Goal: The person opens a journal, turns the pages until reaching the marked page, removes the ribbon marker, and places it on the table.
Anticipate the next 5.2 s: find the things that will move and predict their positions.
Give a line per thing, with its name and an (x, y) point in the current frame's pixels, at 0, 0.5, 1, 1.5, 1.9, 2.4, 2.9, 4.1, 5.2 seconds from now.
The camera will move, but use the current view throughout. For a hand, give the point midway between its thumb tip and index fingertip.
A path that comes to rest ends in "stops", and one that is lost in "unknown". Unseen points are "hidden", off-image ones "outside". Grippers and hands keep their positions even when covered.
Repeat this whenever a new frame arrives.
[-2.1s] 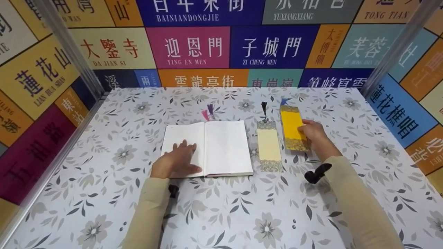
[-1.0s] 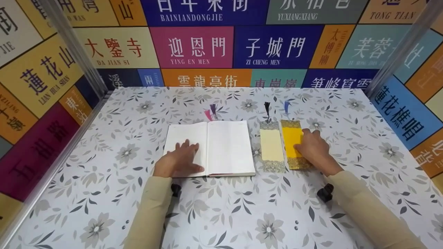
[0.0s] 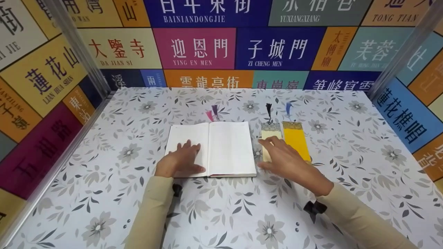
left hand: (207, 153) (206, 153) (206, 154) (206, 154) (206, 153) (206, 153) (206, 154) (196, 156) (194, 141)
right hand: (263, 149) (244, 156) (234, 161) (236, 165) (238, 163) (248, 146) (256, 131) (228, 123) (215, 151)

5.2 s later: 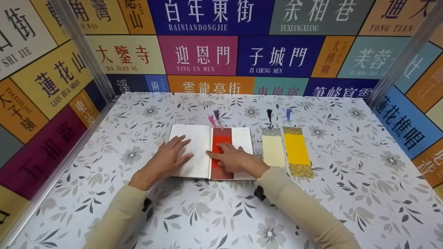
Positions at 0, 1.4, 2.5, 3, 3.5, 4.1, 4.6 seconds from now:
red bookmark with pink tassel: (221, 153) (221, 153) (222, 153) (222, 153) (222, 151) (225, 142) (239, 121)
left hand: (196, 144) (206, 155) stops
right hand: (217, 155) (219, 146) (229, 144) (229, 145) (228, 148) (235, 133) (252, 115)

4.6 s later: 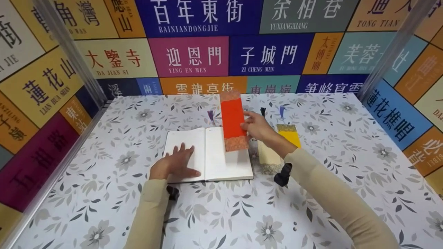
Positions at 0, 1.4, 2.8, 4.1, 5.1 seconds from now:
red bookmark with pink tassel: (233, 121) (312, 115) (315, 148) stops
right hand: (246, 115) (325, 112) (297, 142) (243, 168) (244, 137)

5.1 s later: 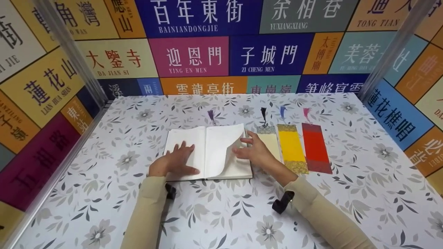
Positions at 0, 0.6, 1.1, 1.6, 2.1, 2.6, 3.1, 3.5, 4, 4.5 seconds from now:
left hand: (200, 154) (192, 150) (172, 129) (201, 157) (201, 162) (201, 162) (199, 163) (199, 164) (199, 164) (193, 162)
right hand: (244, 137) (218, 147) (214, 160) (213, 162) (223, 167) (233, 168) (239, 160) (242, 145) (245, 133) unknown

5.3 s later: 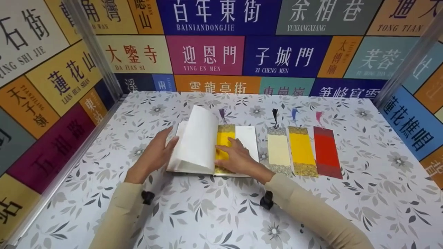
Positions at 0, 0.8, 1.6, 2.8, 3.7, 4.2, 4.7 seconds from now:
yellow bookmark with purple tassel: (224, 148) (224, 148) (225, 148) (235, 146) (294, 105) (329, 107) (349, 124)
left hand: (181, 130) (210, 152) unknown
right hand: (221, 150) (218, 153) (234, 139) (246, 141) (306, 109) (341, 111) (364, 128)

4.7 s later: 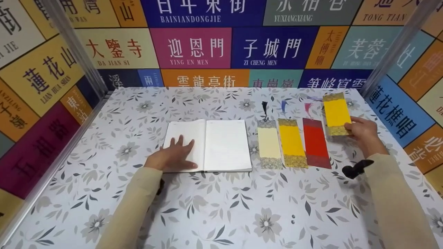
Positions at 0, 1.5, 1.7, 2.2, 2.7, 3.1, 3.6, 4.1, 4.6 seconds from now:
black-covered journal: (206, 146) (207, 145) (206, 146) (206, 146) (205, 146) (206, 144) (215, 142) (227, 140) (227, 144)
yellow bookmark with purple tassel: (337, 114) (345, 145) stops
left hand: (200, 149) (198, 149) (193, 149) (176, 141) (168, 141) (169, 134) (188, 122) (226, 147) (232, 161)
right hand: (351, 118) (359, 160) (350, 152) (304, 137) (261, 148) (252, 150) (255, 145) (258, 141) (253, 152)

